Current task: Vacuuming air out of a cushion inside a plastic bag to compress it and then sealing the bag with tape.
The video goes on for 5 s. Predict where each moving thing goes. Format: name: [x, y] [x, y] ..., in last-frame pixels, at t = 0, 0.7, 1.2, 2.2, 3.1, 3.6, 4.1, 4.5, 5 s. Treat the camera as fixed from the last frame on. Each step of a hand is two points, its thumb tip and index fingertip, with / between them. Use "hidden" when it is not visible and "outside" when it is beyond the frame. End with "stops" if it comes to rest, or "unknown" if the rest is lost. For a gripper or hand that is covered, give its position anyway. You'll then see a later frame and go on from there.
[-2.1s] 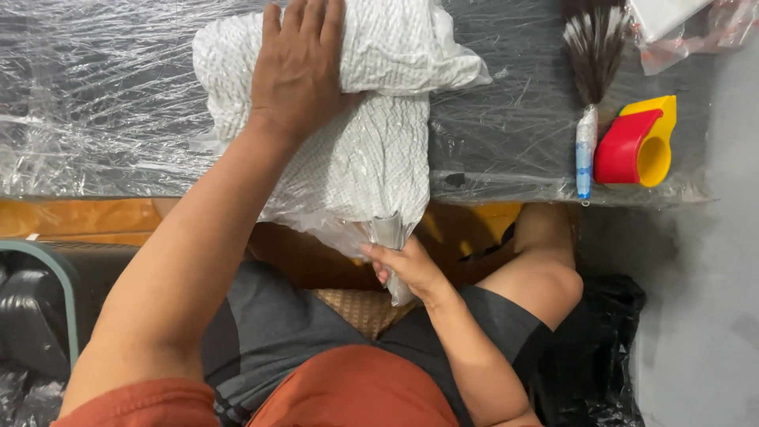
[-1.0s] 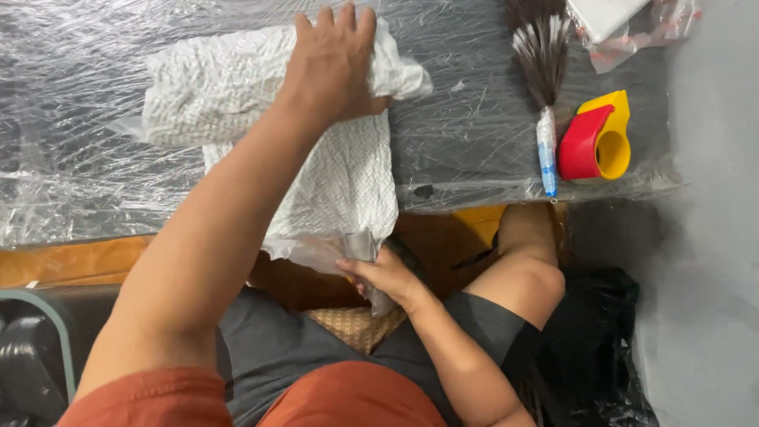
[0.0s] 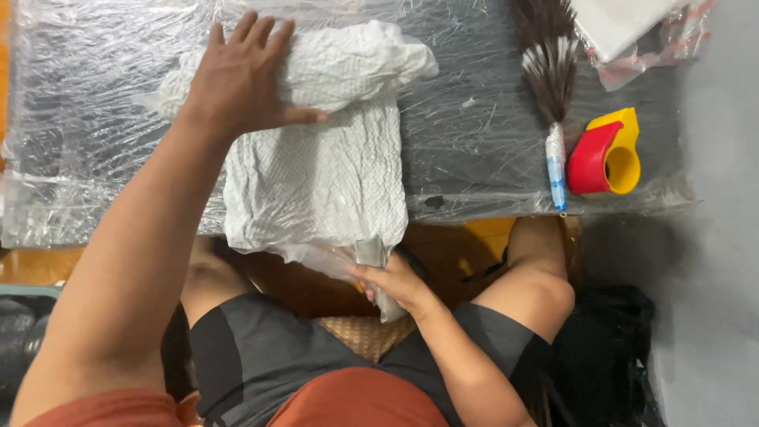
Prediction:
white cushion in clear plastic bag: [313, 136] [314, 134] [316, 134] [311, 156] [309, 144] [323, 122] [329, 118] [318, 124] [306, 130]
left hand: [329, 123]/[292, 13] [329, 91]/[283, 47] [355, 18]/[325, 39] [359, 179]/[331, 101] [373, 147]/[349, 63] unknown
right hand: [354, 270]/[357, 273] [356, 270]/[358, 271] [351, 269]/[357, 274] [361, 260]/[363, 258] [359, 260]/[358, 256] [360, 262]/[362, 265] [361, 255]/[371, 261] [360, 250]/[369, 256] [348, 248]/[357, 258]

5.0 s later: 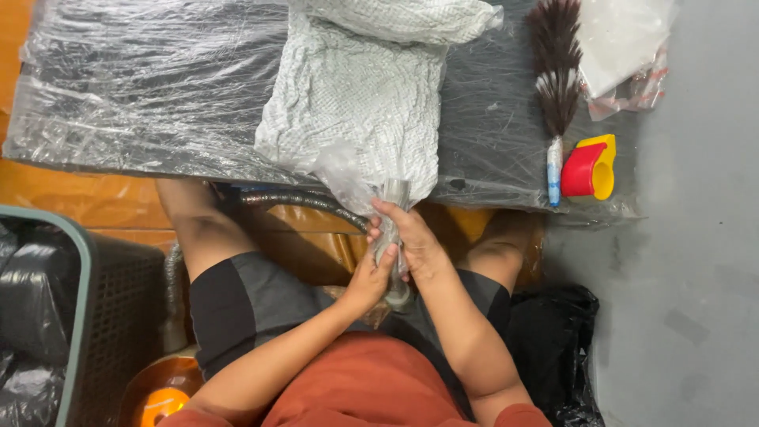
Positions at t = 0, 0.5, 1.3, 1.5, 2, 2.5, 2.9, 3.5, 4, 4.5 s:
white cushion in clear plastic bag: [359, 85] [358, 78] [354, 71] [354, 71] [352, 74] [360, 50] [377, 82] [379, 83] [380, 93] [366, 96]
vacuum hose with grey nozzle: [391, 240] [397, 238] [397, 241] [396, 241] [395, 244] [393, 254] [306, 266] [382, 232] [417, 226] [447, 233]
left hand: [405, 246]/[396, 238] [410, 241]/[407, 249] [400, 242]/[406, 249] [399, 247]/[402, 247] [397, 253]/[403, 256] [391, 278]/[398, 274] [286, 266]/[320, 270] [339, 207]/[366, 214] [395, 196]/[407, 198] [222, 272]/[236, 265]
right hand: [373, 200]/[377, 212] [380, 198]/[385, 211] [384, 176]/[385, 191] [385, 172]/[385, 186] [381, 174]/[381, 188] [420, 130]/[439, 150] [445, 191]/[449, 171] [457, 189]/[458, 201] [452, 189]/[454, 203] [437, 191]/[447, 198]

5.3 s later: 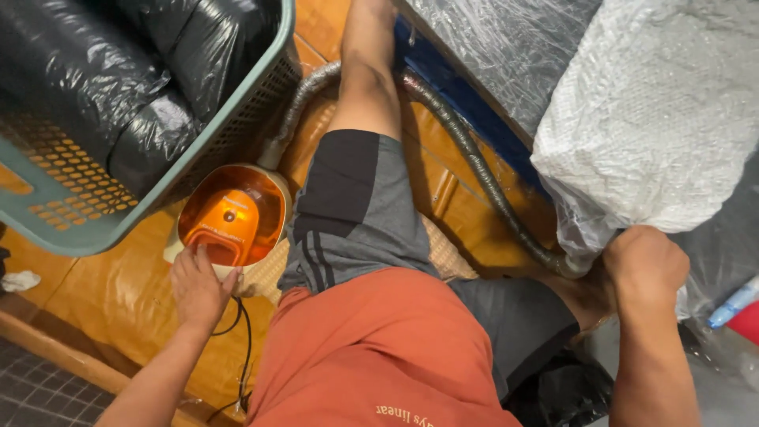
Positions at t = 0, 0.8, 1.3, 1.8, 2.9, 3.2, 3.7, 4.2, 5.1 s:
white cushion in clear plastic bag: [658, 101] [680, 92] [697, 91] [716, 88] [740, 86] [755, 86] outside [750, 121] outside
left hand: [239, 270]/[201, 246] [245, 279]/[221, 249] [244, 272]/[222, 233] [500, 202]/[480, 170] [626, 130]/[583, 138] [657, 132]/[614, 100] outside [660, 122]/[601, 93] outside
right hand: [627, 242]/[631, 256] [626, 252]/[626, 264] [633, 254]/[630, 264] [661, 263]/[647, 270] [648, 254]/[643, 262] [642, 248]/[641, 255] [636, 235]/[626, 244] [600, 233]/[579, 238] [621, 234]/[606, 231]

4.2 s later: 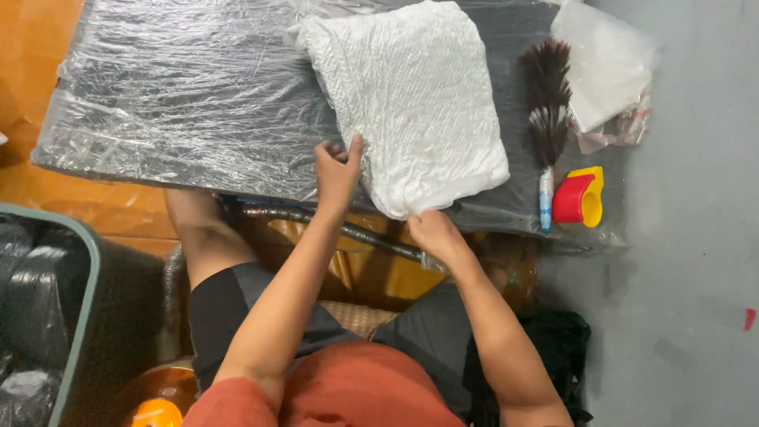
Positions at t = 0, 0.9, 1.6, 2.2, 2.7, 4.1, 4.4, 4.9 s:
white cushion in clear plastic bag: [409, 101] [407, 101] [393, 95] [388, 93] [408, 76] [425, 83] [384, 101] [356, 98]
left hand: [359, 139]/[325, 143] [486, 183]/[470, 133] [397, 168]/[391, 145] [339, 142]/[321, 152] [417, 107]/[393, 87] [500, 63]/[489, 15] [451, 194]/[446, 160] [389, 204]/[387, 197]
right hand: [409, 219]/[411, 230] [417, 211]/[411, 215] [422, 212]/[424, 215] [426, 210]/[433, 216] [420, 206]/[424, 212] [417, 194]/[403, 203] [411, 216]/[403, 217] [385, 215]/[391, 224]

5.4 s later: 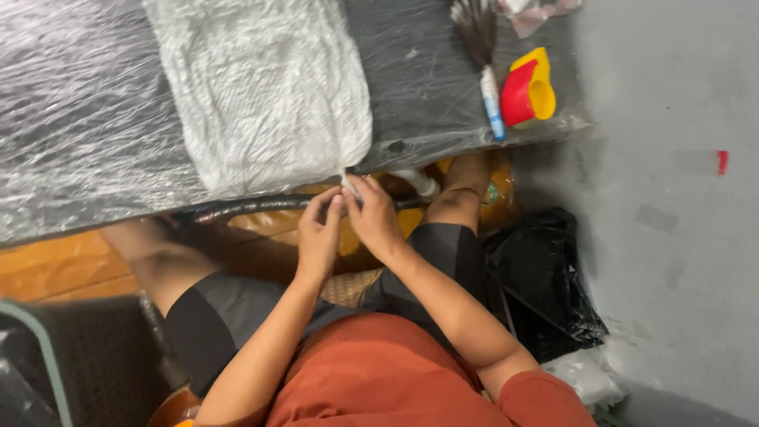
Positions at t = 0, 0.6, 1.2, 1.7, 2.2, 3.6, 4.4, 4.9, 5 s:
white cushion in clear plastic bag: [263, 77] [264, 78] [268, 74] [266, 63] [260, 74] [254, 100] [252, 105] [262, 109] [261, 112]
red and yellow tape dispenser: [527, 90] [527, 90] [527, 90] [536, 89] [531, 118] [373, 203] [366, 209] [409, 220] [410, 221]
left hand: [336, 200]/[337, 188] [350, 195]/[346, 193] [344, 196]/[344, 198] [343, 199]/[343, 198] [331, 196]/[345, 205] [314, 197]/[335, 203] [315, 196]/[332, 214] [322, 198]/[338, 216] [322, 198]/[338, 218]
right hand: [345, 194]/[344, 179] [346, 218]/[346, 205] [480, 136]/[489, 124] [515, 105]/[535, 107] [542, 129]/[544, 129] [400, 206]/[396, 199] [381, 210]/[391, 215] [420, 222]/[430, 225] [427, 223]/[436, 227]

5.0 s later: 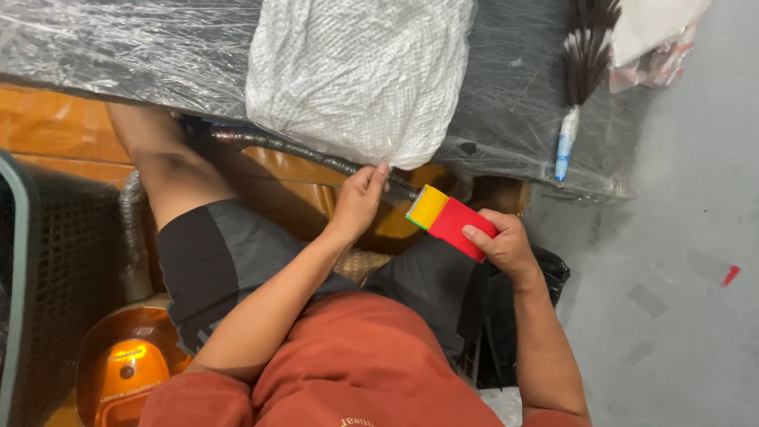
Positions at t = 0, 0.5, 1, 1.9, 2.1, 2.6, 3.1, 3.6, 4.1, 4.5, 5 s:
white cushion in clear plastic bag: [359, 53] [362, 58] [363, 59] [368, 55] [373, 61] [375, 49] [371, 52] [364, 54] [367, 56] [368, 56] [357, 50]
red and yellow tape dispenser: [452, 222] [466, 232] [472, 238] [437, 236] [476, 233] [618, 146] [610, 149] stops
strip of clear tape: hidden hidden hidden [402, 201] [405, 203] [407, 193] [413, 199] [404, 189] [403, 189] [398, 187] [368, 177]
left hand: [383, 168]/[387, 192] [382, 167]/[387, 192] [381, 166]/[386, 192] [390, 172]/[386, 193] [389, 174]/[386, 195] [387, 167]/[389, 194] [383, 162]/[386, 187] [377, 165]/[386, 186] [379, 176]/[380, 185] [377, 173]/[378, 188] [366, 167]/[373, 199]
right hand: [467, 230]/[473, 236] [478, 240]/[484, 248] [483, 244]/[489, 248] [432, 247]/[450, 248] [482, 239]/[493, 251] [610, 157]/[612, 164] [505, 184]/[517, 167] [427, 195]/[421, 190] [426, 191]/[420, 188] [417, 186]/[411, 181] [363, 173]/[359, 164]

